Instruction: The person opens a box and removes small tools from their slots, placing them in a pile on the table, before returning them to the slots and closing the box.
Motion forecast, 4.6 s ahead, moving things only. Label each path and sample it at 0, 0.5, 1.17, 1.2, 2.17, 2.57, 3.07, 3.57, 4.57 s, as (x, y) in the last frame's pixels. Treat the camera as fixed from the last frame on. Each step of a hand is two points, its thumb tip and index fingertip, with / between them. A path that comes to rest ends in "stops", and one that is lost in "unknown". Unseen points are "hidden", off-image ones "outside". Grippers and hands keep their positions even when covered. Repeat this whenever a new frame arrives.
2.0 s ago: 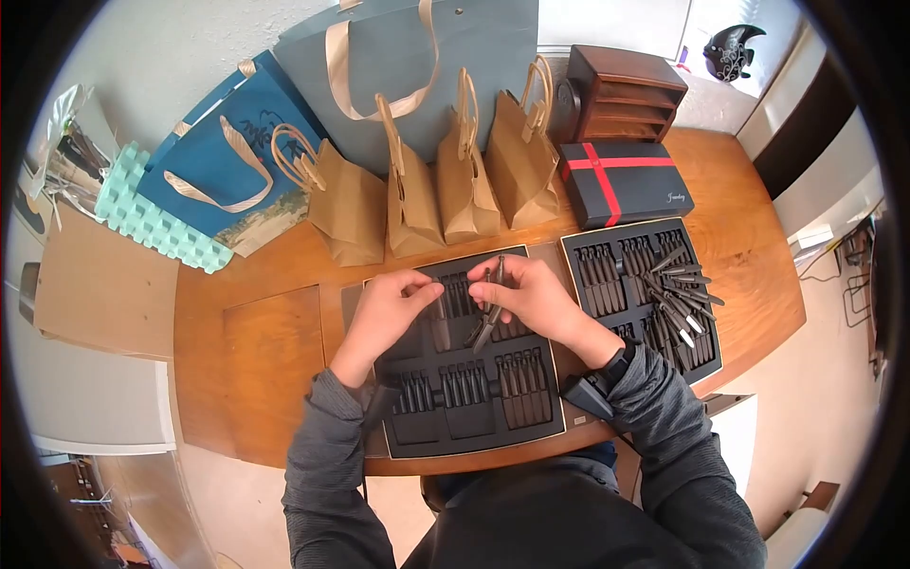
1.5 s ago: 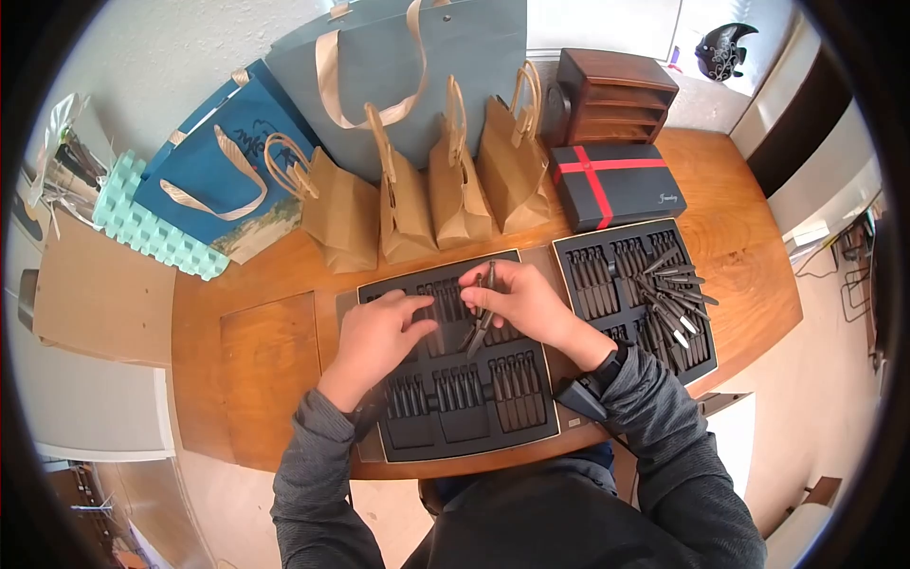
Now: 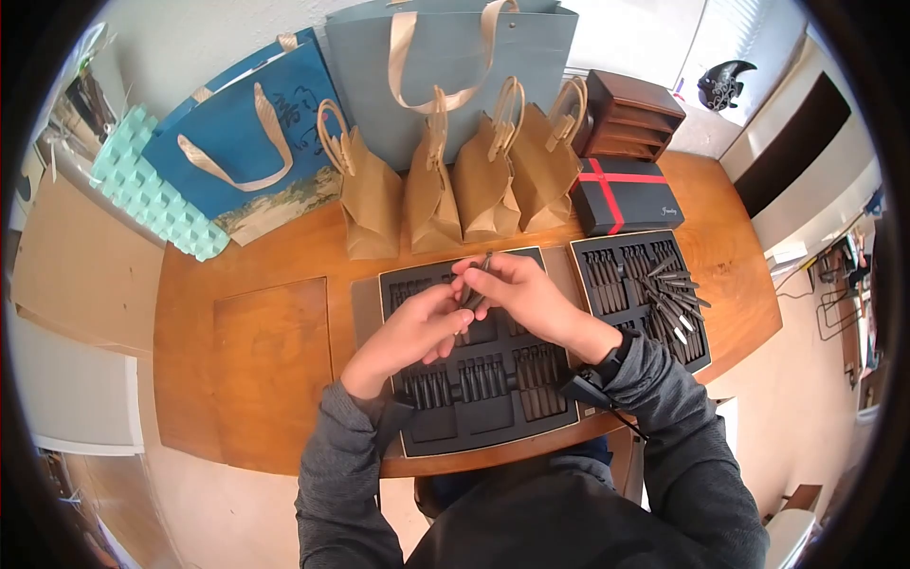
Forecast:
slim dark metal tool: hidden (508, 267) (463, 301) (463, 301) (464, 308) stops
slim dark metal tool: hidden hidden hidden hidden hidden hidden (461, 288) (473, 276) (476, 303)
slim dark tool with shiny tip: (472, 292) (460, 283) (434, 265) (435, 265) (436, 262) (443, 268) (454, 273) (447, 273) (442, 268)
left hand: (469, 316)/(473, 303) (454, 300)/(460, 304) (434, 280)/(443, 281) (434, 279)/(443, 281) (436, 280)/(443, 281) (442, 288)/(451, 288) (444, 290)/(453, 284) (438, 284)/(447, 277) (433, 279)/(439, 275)
right hand: (468, 272)/(455, 275) (497, 261)/(485, 257) (461, 313)/(466, 268) (460, 315)/(465, 268) (486, 331)/(476, 309) (486, 315)/(480, 293) (486, 278)/(481, 275) (502, 258)/(495, 256) (491, 324)/(481, 297)

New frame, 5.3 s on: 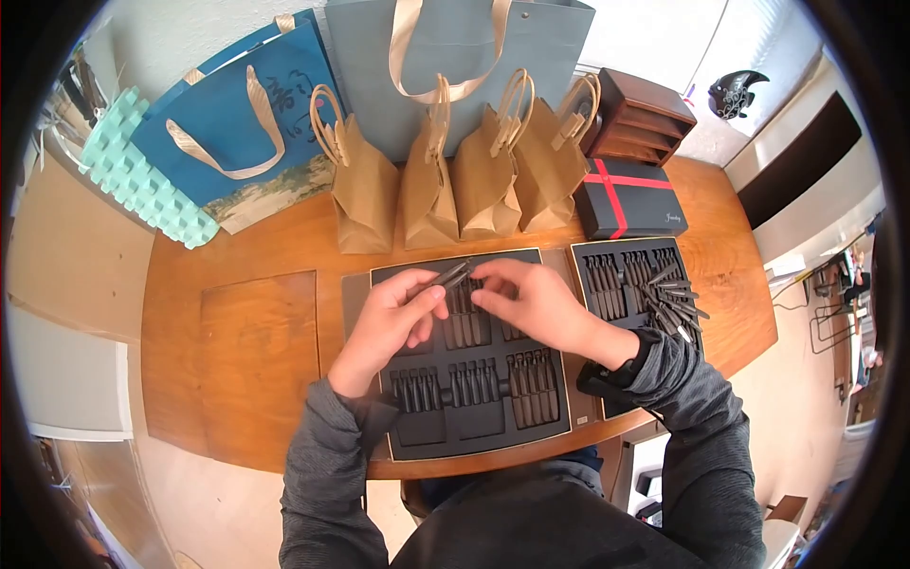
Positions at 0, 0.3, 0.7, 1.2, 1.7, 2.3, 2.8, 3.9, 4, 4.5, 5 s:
slim dark metal tool: (449, 283) (459, 290) (473, 282) (491, 304) (483, 306) (480, 310) hidden hidden (483, 306) stops
slim dark tool with shiny tip: (445, 276) (452, 275) (448, 275) (444, 272) (445, 269) (437, 262) (436, 263) (479, 319) (497, 363) (496, 398) (496, 398)
left hand: (437, 290)/(445, 284) (440, 291)/(453, 291) (438, 288)/(452, 288) (436, 286)/(447, 285) (436, 285)/(446, 284) (427, 277)/(439, 275) (426, 278)/(439, 275) (439, 291)/(454, 293) stops
right hand: (479, 303)/(477, 282) (482, 280)/(473, 274) (503, 267)/(494, 266) (494, 279)/(500, 278) (495, 330)/(489, 305) (492, 338)/(483, 312) (479, 349)/(459, 311) (493, 290)/(488, 292) (501, 326)/(497, 329) (502, 373)/(498, 357) (513, 400)/(501, 386)

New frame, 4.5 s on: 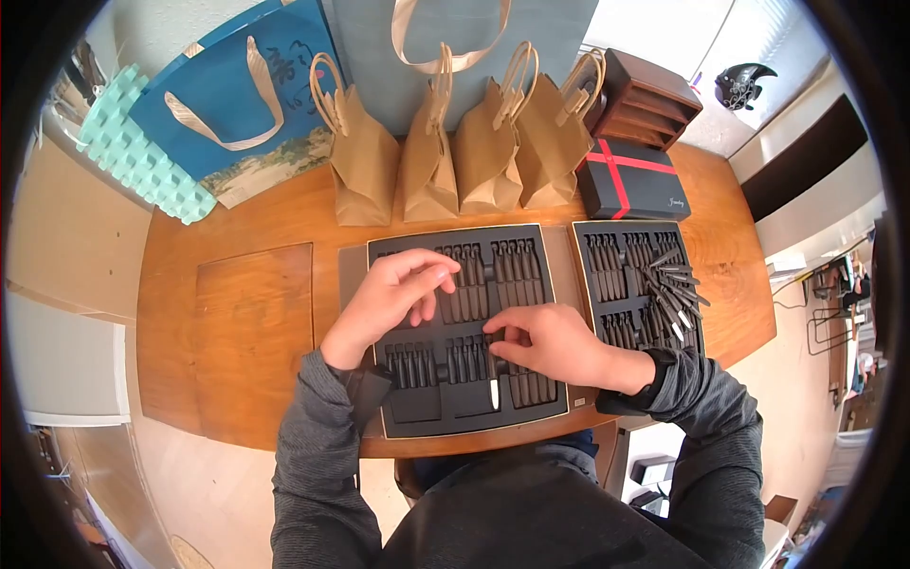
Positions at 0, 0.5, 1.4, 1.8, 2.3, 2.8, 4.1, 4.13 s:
bunch of slim dark metal tools: (670, 292) (670, 292) (670, 292) (670, 292) (670, 292) (671, 293) (541, 270) (536, 269)
right hand: (499, 350)/(496, 333) (510, 378)/(498, 364) (501, 405)/(502, 358) (588, 358)/(580, 312) (661, 325)/(680, 278) (659, 311)/(660, 272) (528, 249)/(518, 223) (520, 248)/(511, 223)

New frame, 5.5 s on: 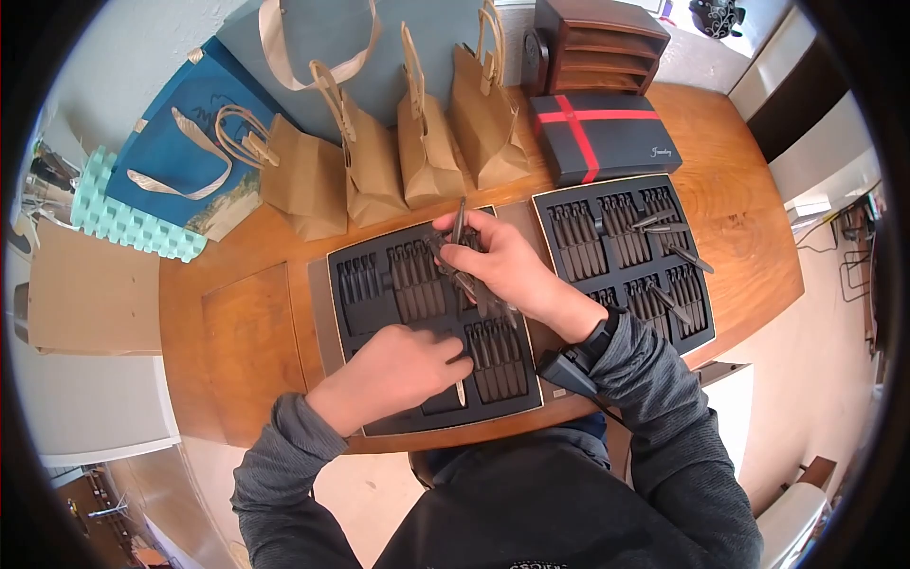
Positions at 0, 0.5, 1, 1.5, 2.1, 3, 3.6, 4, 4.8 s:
left hand: (435, 375)/(458, 362) (434, 379)/(444, 369) (429, 378)/(456, 359) (432, 378)/(446, 367) (436, 383)/(444, 367) (450, 389)/(440, 360) (444, 381)/(431, 370) (458, 377)/(467, 356) (469, 378)/(485, 355)

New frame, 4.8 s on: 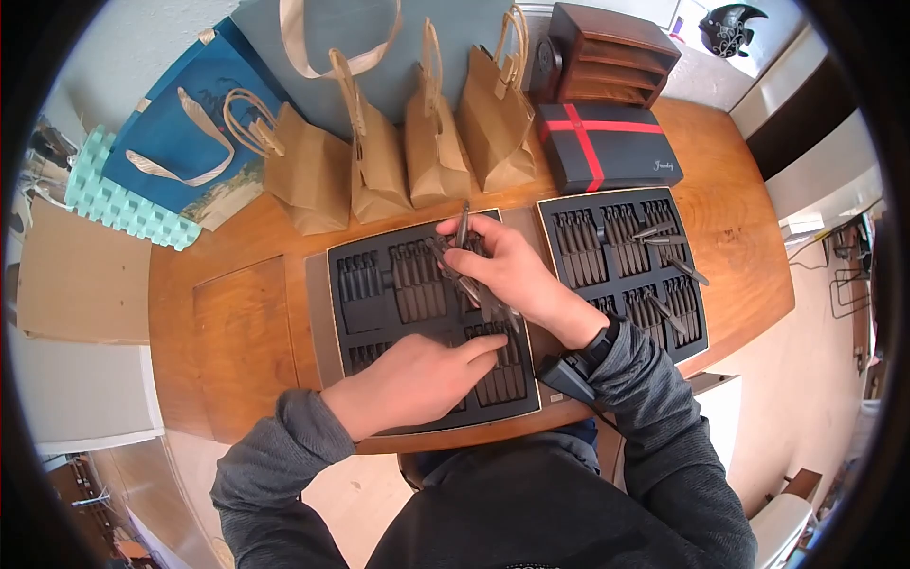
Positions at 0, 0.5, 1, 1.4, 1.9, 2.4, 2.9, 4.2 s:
slim dark metal tool: hidden hidden (436, 292) (427, 354) (444, 375) stops
left hand: (469, 381)/(486, 358) (425, 289)/(423, 277) (406, 258)/(412, 262) (409, 333)/(422, 329) (431, 358)/(432, 339) (439, 368)/(440, 361) (447, 389)/(436, 368) (444, 395)/(438, 359)

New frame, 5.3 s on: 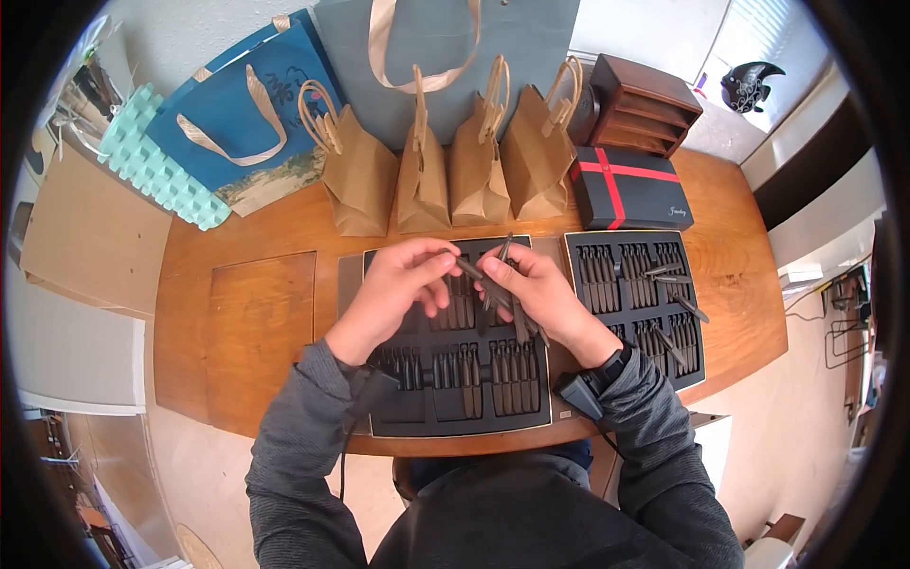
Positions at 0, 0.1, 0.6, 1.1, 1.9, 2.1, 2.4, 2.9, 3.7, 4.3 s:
bunch of slim dark metal tools: (505, 293) (506, 294) (503, 293) (503, 293) (506, 292) (505, 292) (507, 293) (510, 317) stops
slim dark metal tool: (482, 282) (464, 289) (456, 381) stops
slim dark metal tool: hidden hidden hidden hidden hidden hidden hidden (488, 284) (436, 361) (446, 382)
left hand: (448, 258)/(456, 255) (433, 265)/(442, 264) (448, 357)/(450, 348) (454, 388)/(448, 354) (448, 395)/(454, 372) (447, 393)/(456, 372) (459, 383)/(461, 370) (478, 261)/(484, 254) (425, 331)/(423, 339) (439, 376)/(434, 355)
right hand: (485, 265)/(478, 270) (487, 262)/(480, 270) (486, 261)/(479, 268) (486, 262)/(480, 270) (487, 260)/(481, 269) (487, 261)/(480, 270) (490, 258)/(479, 269) (473, 290)/(465, 285) (468, 304)/(461, 291) (469, 304)/(460, 290)

